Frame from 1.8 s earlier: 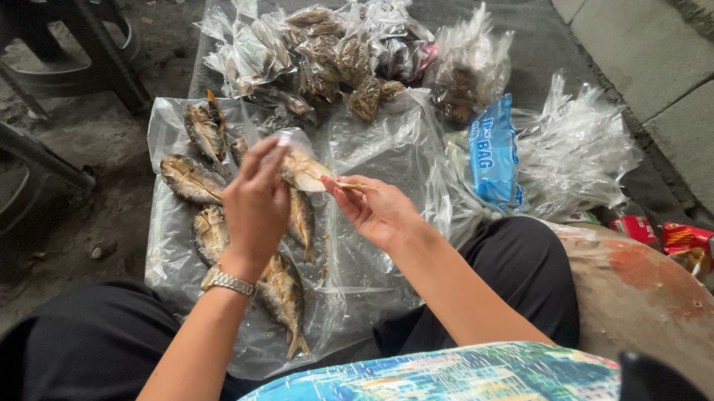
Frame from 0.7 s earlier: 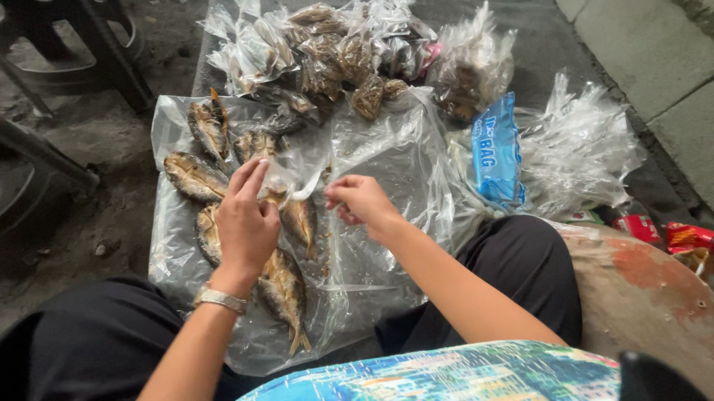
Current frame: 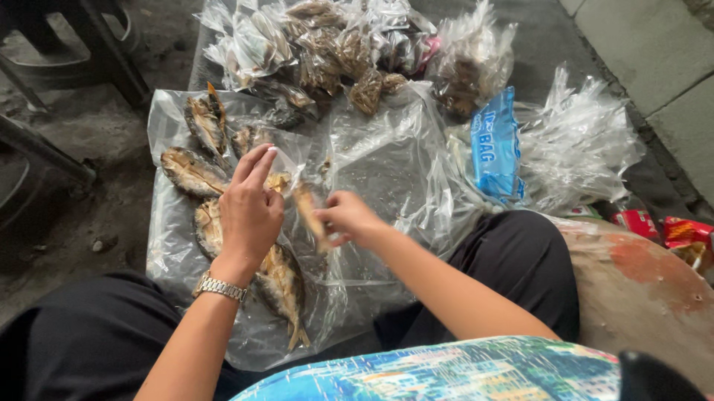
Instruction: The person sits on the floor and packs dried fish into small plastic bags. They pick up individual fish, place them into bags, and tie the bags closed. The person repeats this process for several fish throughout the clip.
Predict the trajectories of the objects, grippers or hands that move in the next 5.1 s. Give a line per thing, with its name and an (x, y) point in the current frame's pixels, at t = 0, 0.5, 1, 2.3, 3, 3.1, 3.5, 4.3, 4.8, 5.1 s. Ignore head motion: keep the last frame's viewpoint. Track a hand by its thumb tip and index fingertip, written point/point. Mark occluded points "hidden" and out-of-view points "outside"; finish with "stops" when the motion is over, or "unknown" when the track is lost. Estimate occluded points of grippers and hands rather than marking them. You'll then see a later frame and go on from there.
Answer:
pale split dried fish: (278, 183) hidden hidden hidden (308, 128) (302, 153) (341, 199) (328, 225) (330, 240) (337, 248)
golden split dried fish: (309, 212) (336, 210) (322, 203) hidden (316, 121) (313, 145) (360, 199) (336, 232) (352, 244) hidden
small clear plastic bag of fish: (284, 165) (302, 167) (299, 169) (303, 167) (313, 96) (304, 130) (338, 156) (347, 186) (355, 178) (353, 181)
left hand: (268, 188)/(272, 147) (291, 213)/(300, 163) (303, 220)/(320, 182) (302, 181)/(307, 148) (333, 186)/(310, 135) (334, 190)/(318, 144) (346, 176)/(351, 147) (347, 180)/(358, 203) (356, 198)/(375, 208) (363, 186)/(369, 218)
right hand: (314, 211)/(319, 210) (359, 202)/(354, 207) (341, 203)/(337, 209) (318, 203)/(317, 189) (338, 79)/(337, 91) (342, 83)/(341, 93) (345, 89)/(343, 91) (349, 108)/(372, 96) (360, 109)/(359, 92) (378, 36)/(390, 54)

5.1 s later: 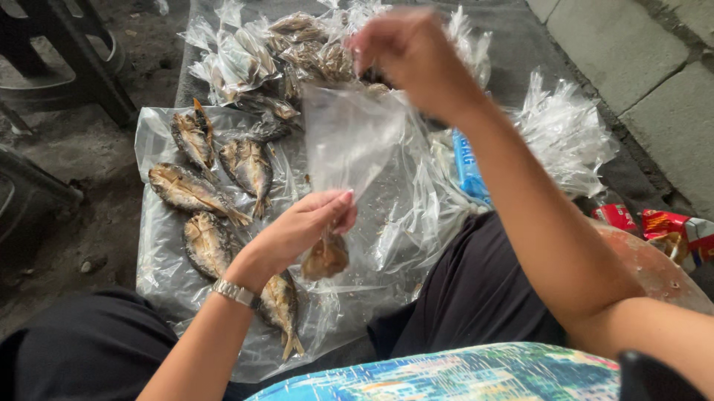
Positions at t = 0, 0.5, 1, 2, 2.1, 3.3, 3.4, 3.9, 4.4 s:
pale split dried fish: (325, 256) (313, 266) (318, 261) (328, 251) (327, 246) (351, 215) (352, 213) (351, 212) (347, 234)
golden split dried fish: (325, 256) (313, 266) (318, 261) (328, 251) (327, 246) (351, 215) (352, 213) (351, 212) (347, 234)
small clear plastic bag of fish: (338, 189) (329, 226) (348, 223) (331, 232) (329, 227) (350, 186) (348, 198) (350, 203) (348, 223)
left hand: (348, 194)/(355, 226) (348, 210)/(357, 212) (355, 226)/(366, 259) (347, 189)/(362, 189) (349, 190)/(361, 184) (331, 138)/(337, 142) (331, 142)/(330, 144) (349, 171)/(345, 169) (362, 163)/(351, 162)
right hand: (354, 50)/(366, 67) (357, 192)/(355, 185) (383, 202)/(386, 192) (389, 146)/(407, 173) (390, 133)/(403, 163) (348, 151)/(346, 147) (347, 153)/(345, 150) (358, 156)/(358, 154) (363, 160)/(363, 154)

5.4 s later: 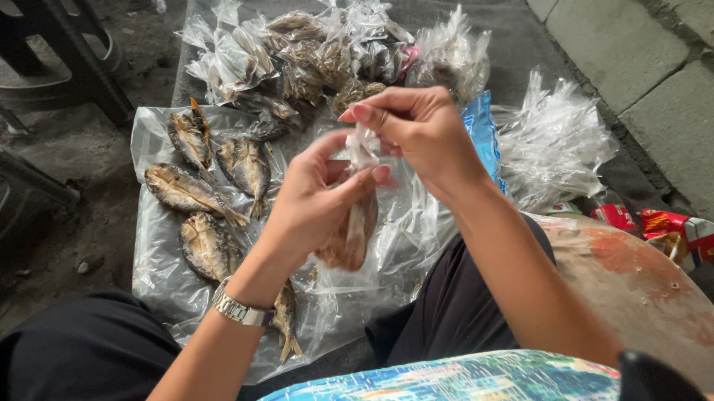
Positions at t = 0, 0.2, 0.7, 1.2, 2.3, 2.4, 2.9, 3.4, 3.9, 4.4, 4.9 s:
pale split dried fish: (347, 237) (334, 243) (357, 186) (344, 216) (347, 287) (354, 273) (335, 228) (338, 227) (334, 220) (348, 190) (353, 175)
golden split dried fish: (347, 237) (334, 243) (357, 186) (344, 216) (347, 287) (354, 273) (335, 228) (338, 227) (334, 220) (348, 190) (353, 175)
small clear plastic bag of fish: (351, 217) (343, 217) (358, 164) (349, 190) (354, 261) (360, 253) (330, 215) (330, 209) (330, 207) (339, 187) (347, 169)
left hand: (381, 167)/(374, 145) (382, 164)/(379, 167) (372, 79)/(404, 91) (365, 94)/(378, 127) (365, 183)/(374, 208) (373, 194)/(380, 202) (329, 179)/(328, 184) (333, 207)/(337, 207) (312, 178)/(322, 188) (297, 142)/(310, 157) (331, 161)/(330, 156)
right hand: (362, 111)/(352, 114) (392, 64)/(382, 70) (387, 18)/(381, 30) outside/(399, 5) (368, 87)/(366, 118) (375, 71)/(367, 101) (341, 229)/(337, 210) (357, 211)/(346, 217) (350, 221)/(348, 215) (359, 209)/(370, 194) (395, 226)/(386, 171)

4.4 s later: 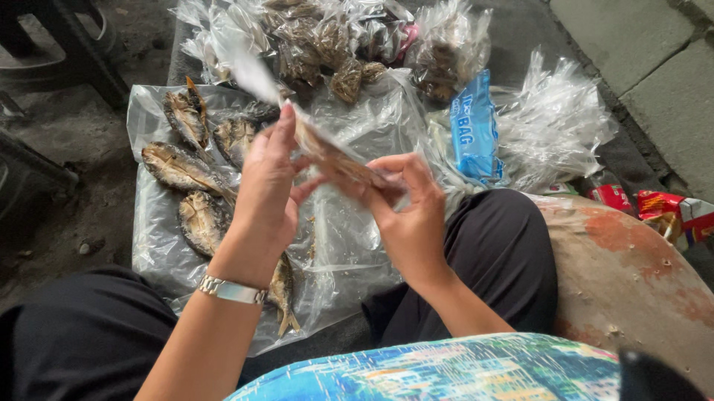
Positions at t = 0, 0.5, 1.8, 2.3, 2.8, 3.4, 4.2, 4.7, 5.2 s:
pale split dried fish: (344, 167) (349, 151) (394, 140) (457, 74) hidden hidden hidden hidden hidden
golden split dried fish: (344, 167) (349, 151) (394, 140) (457, 74) hidden hidden hidden hidden hidden
small clear plastic bag of fish: (334, 159) (342, 138) (401, 103) (458, 55) (442, 52) stops
blue ice bag packet: (475, 129) (475, 129) (475, 129) (475, 129) (475, 129) (453, 184) (199, 155) (254, 190) (243, 177)
left hand: (290, 116)/(304, 133) (327, 136)/(325, 131) (331, 207)/(341, 205) (387, 361)/(389, 352) (395, 373)/(395, 357) (372, 337)/(353, 294) (220, 148)/(234, 137) (288, 159)/(310, 154) (274, 148)/(298, 142)
right hand: (355, 187)/(366, 170) (392, 203)/(383, 146) (405, 160)/(406, 152) (456, 95)/(467, 75) (461, 98)/(483, 99) (449, 158)/(458, 138) (332, 159)/(329, 159) (329, 193)/(314, 177) (314, 200)/(308, 167)

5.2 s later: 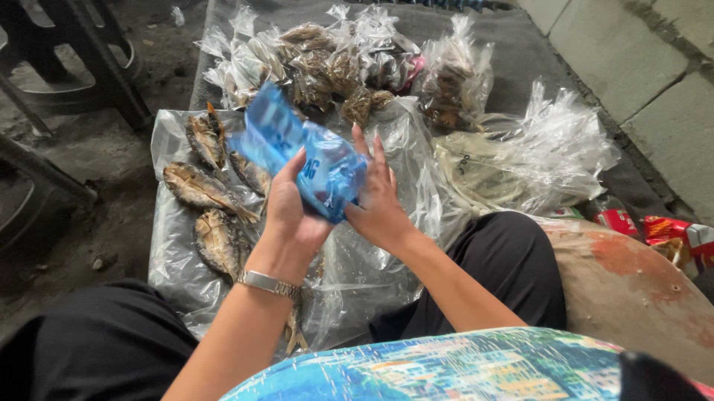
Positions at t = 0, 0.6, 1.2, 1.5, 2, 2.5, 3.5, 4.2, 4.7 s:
blue ice bag packet: (301, 154) (294, 194) (310, 191) (243, 180) (230, 160) (257, 159) (248, 179) (239, 157) (261, 144)
empty clear plastic bag: hidden hidden hidden (351, 155) (367, 218) (366, 237) stops
empty clear plastic bag: hidden hidden hidden hidden hidden hidden (317, 160) (358, 197) (358, 197)
left hand: (302, 153)/(323, 148) (307, 190)/(328, 186) (307, 188)/(322, 180) (247, 179)/(260, 166) (225, 162)/(240, 147) (260, 155)/(280, 149) (257, 170)/(264, 154) (223, 150)/(241, 135) (262, 135)/(280, 129)
right hand: (337, 200)/(332, 170) (330, 228)/(318, 213) (356, 200)/(356, 189) (419, 140)/(400, 135) (369, 172)/(373, 163) (316, 203)/(310, 189) (368, 122)/(367, 132) (376, 173)/(383, 156) (308, 189)/(298, 175)

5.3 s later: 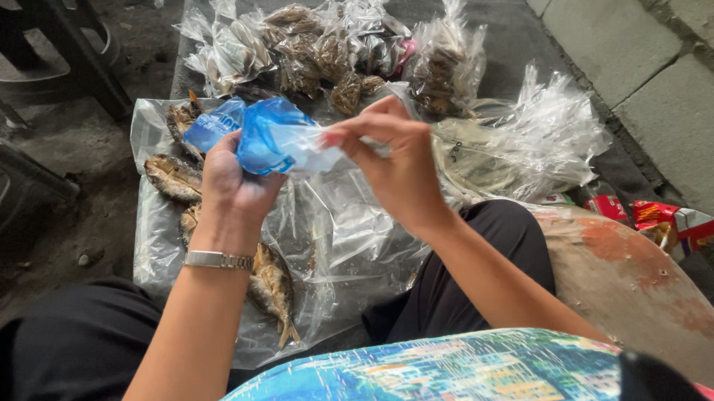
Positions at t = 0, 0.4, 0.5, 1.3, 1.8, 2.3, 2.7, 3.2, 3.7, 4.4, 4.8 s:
blue ice bag packet: (248, 134) (237, 141) (229, 140) (219, 128) (227, 124) (227, 140) (204, 134) (241, 132) (275, 158) (279, 167) (240, 160)
empty clear plastic bag: (307, 147) (347, 100) (349, 100) (359, 165) (356, 171) (368, 176) (477, 54) hidden hidden hidden hidden
empty clear plastic bag: hidden hidden hidden hidden hidden hidden hidden hidden hidden (324, 186) (350, 125)
left hand: (250, 124)/(269, 112) (247, 135)/(248, 124) (238, 137)/(235, 128) (205, 120)/(218, 100) (203, 123)/(224, 98) (203, 138)/(221, 116) (185, 132)/(203, 108) (218, 125)/(242, 105) (270, 150)/(290, 141) (281, 161)/(299, 153) (242, 159)/(251, 150)
right hand: (330, 140)/(329, 141) (431, 56)/(417, 79) (444, 55)/(428, 78) (382, 157)/(381, 143) (387, 110)/(375, 107) (388, 183)/(389, 167) (471, 79)/(474, 78) (322, 147)/(323, 145) (310, 182)/(314, 190) (321, 188)/(330, 191) (411, 123)/(399, 114)

